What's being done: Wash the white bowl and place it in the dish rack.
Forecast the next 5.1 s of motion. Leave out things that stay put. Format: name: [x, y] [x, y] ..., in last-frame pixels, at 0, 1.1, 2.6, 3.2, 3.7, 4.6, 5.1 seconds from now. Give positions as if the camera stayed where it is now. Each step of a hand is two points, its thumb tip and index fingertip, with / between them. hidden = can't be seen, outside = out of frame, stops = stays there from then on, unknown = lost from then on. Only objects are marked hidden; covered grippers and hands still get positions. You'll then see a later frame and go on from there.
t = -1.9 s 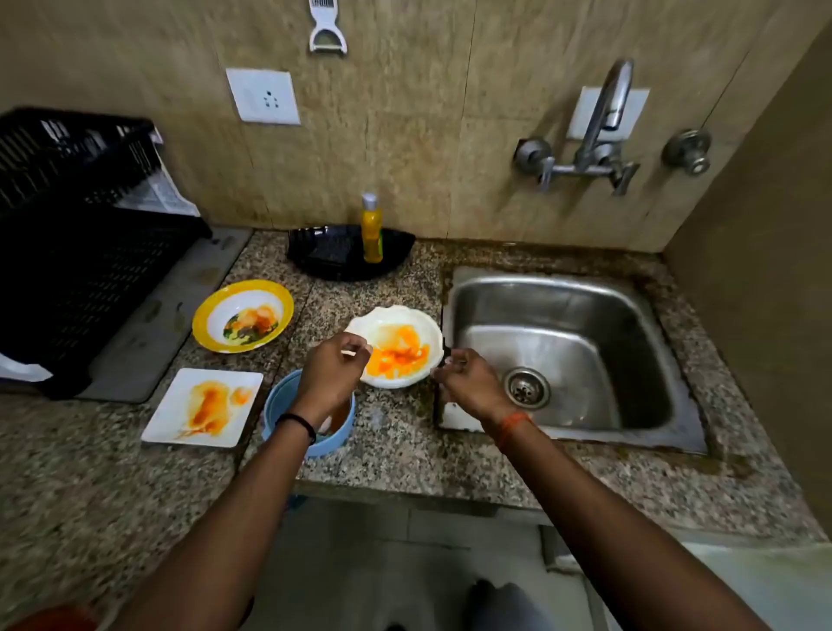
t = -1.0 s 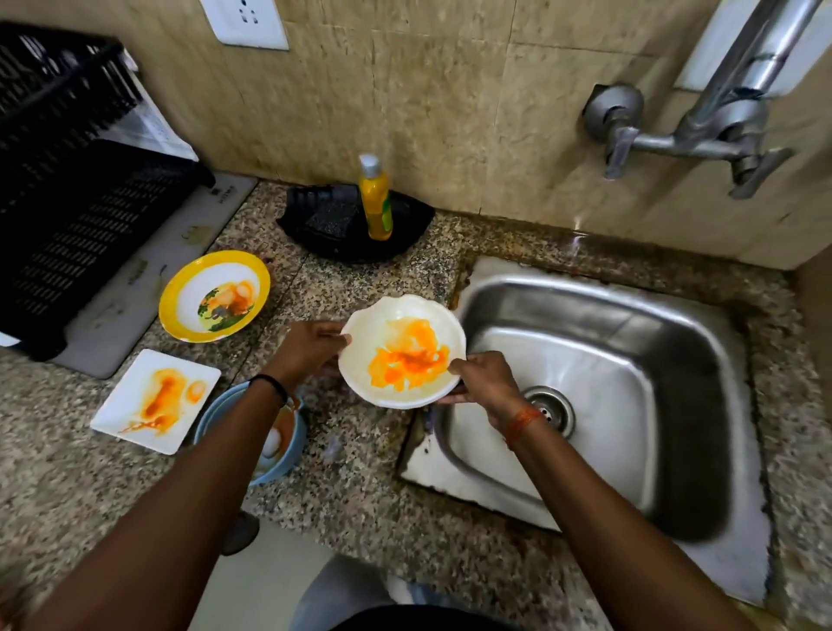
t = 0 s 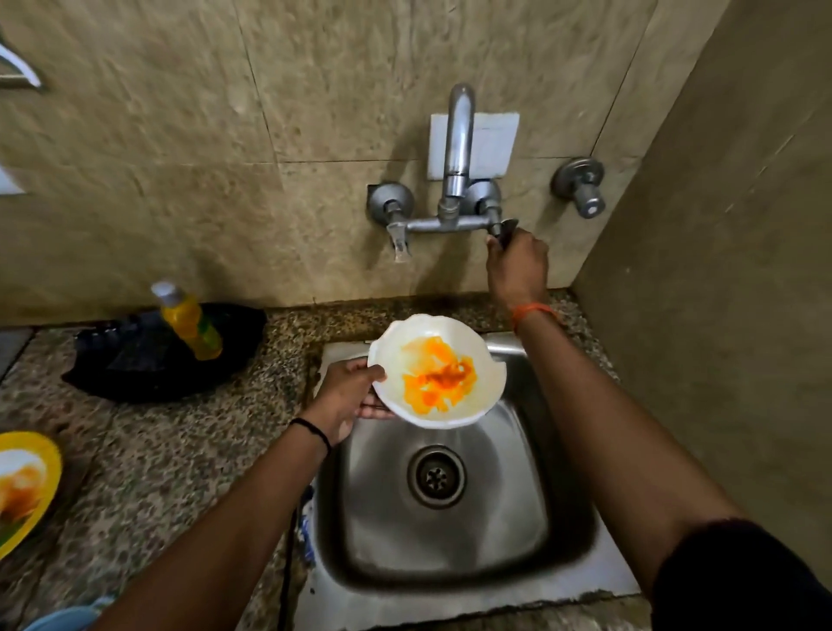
white scalloped bowl: [437, 371] [440, 355] [439, 353] [441, 340] [442, 346] [440, 343] [425, 353]
left hand: [385, 375]/[389, 364] [396, 371]/[400, 357] [396, 374]/[403, 359] [397, 359]/[397, 342] [399, 364]/[399, 349] [396, 366]/[398, 350] [387, 376]/[387, 360]
right hand: [493, 236]/[502, 241] [429, 371]/[431, 343] [431, 374]/[425, 334] [494, 236]/[492, 252] [499, 228]/[490, 256] [429, 384]/[421, 340] [448, 423]/[458, 381]

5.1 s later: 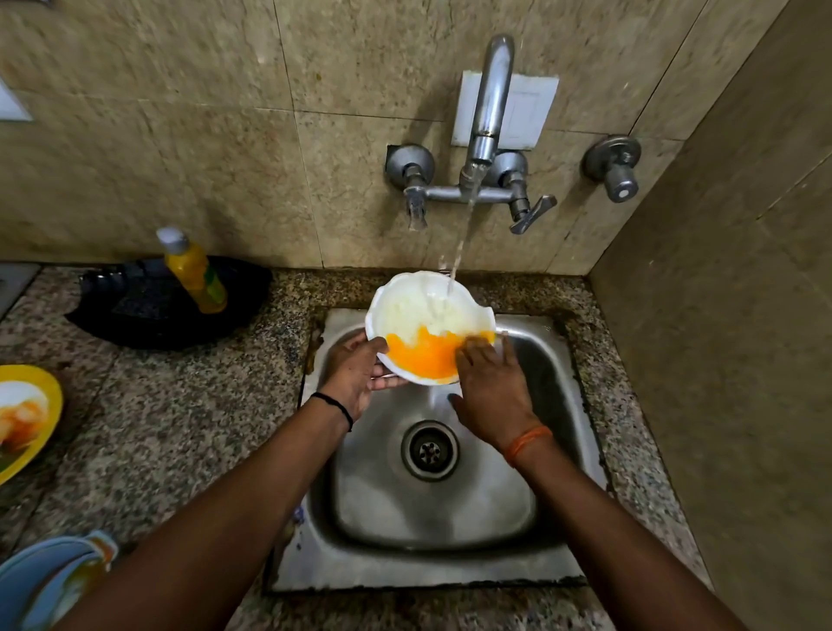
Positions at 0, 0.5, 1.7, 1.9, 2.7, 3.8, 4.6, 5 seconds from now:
white scalloped bowl: [430, 328] [478, 356] [437, 333] [439, 323] [438, 301] [466, 298] [451, 299] [452, 296]
left hand: [390, 347]/[391, 331] [419, 366]/[428, 352] [392, 346]/[398, 332] [396, 334]/[399, 317] [393, 314]/[391, 297] [418, 350]/[427, 314] [424, 338]/[448, 292] [427, 338]/[451, 291]
right hand: [447, 401]/[461, 359] [423, 330]/[421, 337] [433, 350]/[421, 315] [444, 353]/[455, 320] [474, 314]/[509, 281] [483, 346]/[481, 323] [485, 308]/[473, 307] [485, 310]/[476, 306]

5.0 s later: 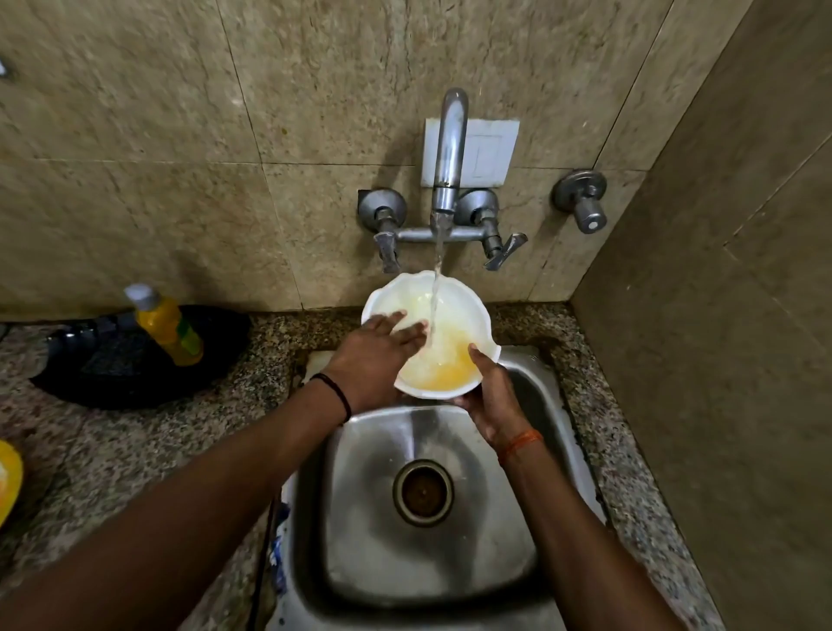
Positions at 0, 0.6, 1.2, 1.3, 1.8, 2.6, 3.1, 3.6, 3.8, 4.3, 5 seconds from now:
white scalloped bowl: [432, 334] [417, 350] [433, 351] [426, 349] [429, 365] [414, 375] [413, 328] [399, 364] [409, 360] [430, 383] [424, 367]
left hand: [408, 381]/[430, 330] [471, 437]/[464, 373] [425, 369]/[402, 329] [454, 396]/[433, 361] [454, 453]/[455, 410] [422, 364]/[432, 365] [391, 317]/[394, 308] [382, 349]/[386, 345] [388, 344]/[391, 337] [421, 366]/[426, 357] [406, 329]/[373, 315]
right hand: [466, 347]/[457, 343] [456, 360]/[441, 363] [470, 356]/[457, 359] [467, 353]/[452, 360] [472, 366]/[459, 373] [403, 326]/[416, 303] [451, 294]/[437, 310] [402, 326]/[404, 314] [443, 320]/[438, 327] [428, 315]/[418, 326] [472, 310]/[457, 339]

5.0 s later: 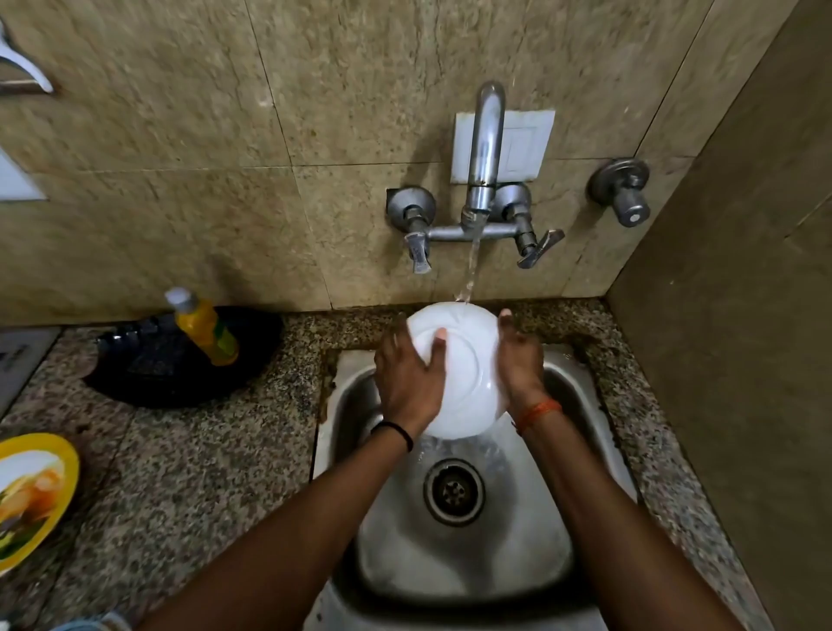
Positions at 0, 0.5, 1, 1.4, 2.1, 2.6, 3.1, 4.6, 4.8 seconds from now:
white scalloped bowl: [456, 368] [458, 362] [473, 372] [487, 350] [473, 367] [449, 359] [449, 352] [453, 390] [450, 383]
left hand: [437, 330]/[404, 315] [496, 359]/[507, 317] [455, 324]/[451, 336] [496, 350]/[483, 325] [459, 357]/[459, 340] [425, 425]/[448, 410] [498, 434]/[477, 366] [413, 394]/[436, 403] [400, 395]/[401, 383]
right hand: [504, 309]/[489, 339] [521, 319]/[498, 335] [532, 335]/[509, 347] [525, 234]/[511, 252] [437, 339]/[418, 320] [481, 370]/[477, 370] [483, 371]/[474, 364] [482, 362]/[469, 340] [503, 373]/[493, 355]

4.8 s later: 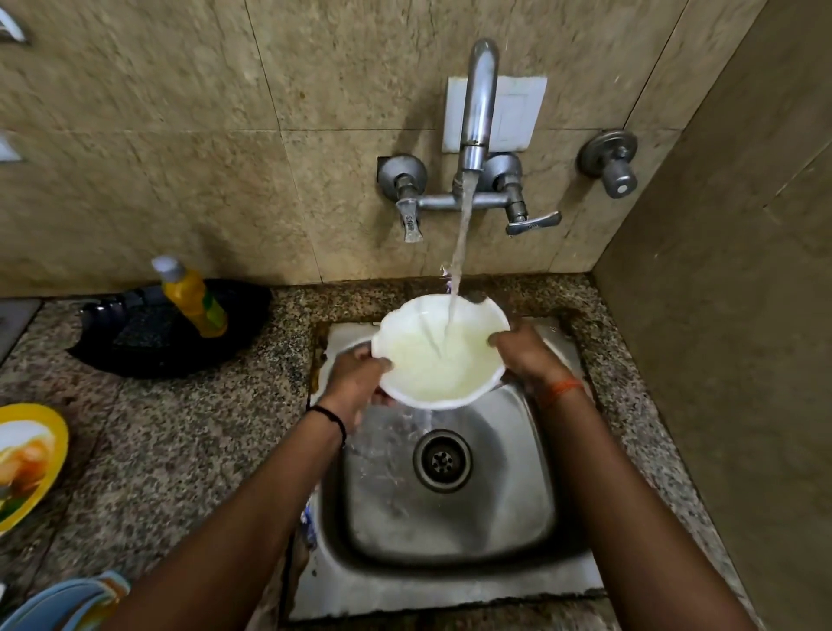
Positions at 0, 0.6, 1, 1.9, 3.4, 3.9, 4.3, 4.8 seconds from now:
white scalloped bowl: [439, 351] [422, 338] [441, 345] [476, 308] [433, 344] [417, 354] [438, 343] [467, 350]
left hand: [391, 363]/[392, 352] [362, 356]/[371, 337] [393, 333]/[402, 331] [471, 317]/[474, 288] [403, 322]/[407, 312] [373, 309]/[399, 341] [406, 344]/[409, 314] [460, 313]/[468, 302]
right hand: [492, 341]/[482, 325] [473, 346]/[462, 310] [489, 363]/[470, 316] [529, 214]/[498, 222] [469, 324]/[457, 343] [436, 386]/[433, 333] [464, 393]/[452, 343] [495, 217]/[490, 220]

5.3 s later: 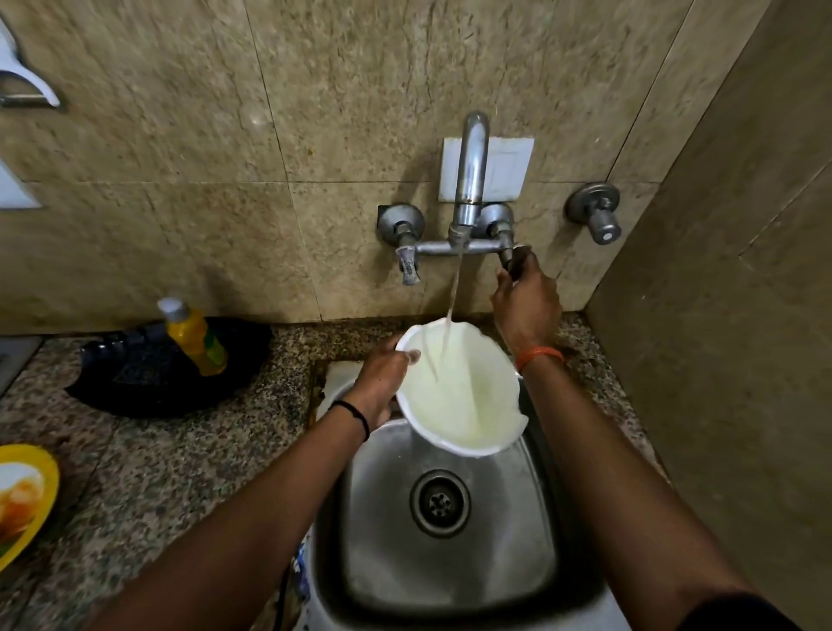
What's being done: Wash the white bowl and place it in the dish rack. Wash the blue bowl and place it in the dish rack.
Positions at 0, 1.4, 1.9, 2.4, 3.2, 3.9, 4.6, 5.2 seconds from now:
white scalloped bowl: [459, 388] [249, 439] outside outside outside outside outside outside
metal tap lever handle: [519, 263] [500, 274] hidden hidden hidden hidden hidden hidden
left hand: [415, 355]/[423, 332] [262, 369]/[277, 383] outside outside outside outside outside outside
right hand: [503, 269]/[512, 258] [383, 434]/[351, 384] [51, 484]/[102, 443] outside outside outside outside [60, 568]/[43, 556]

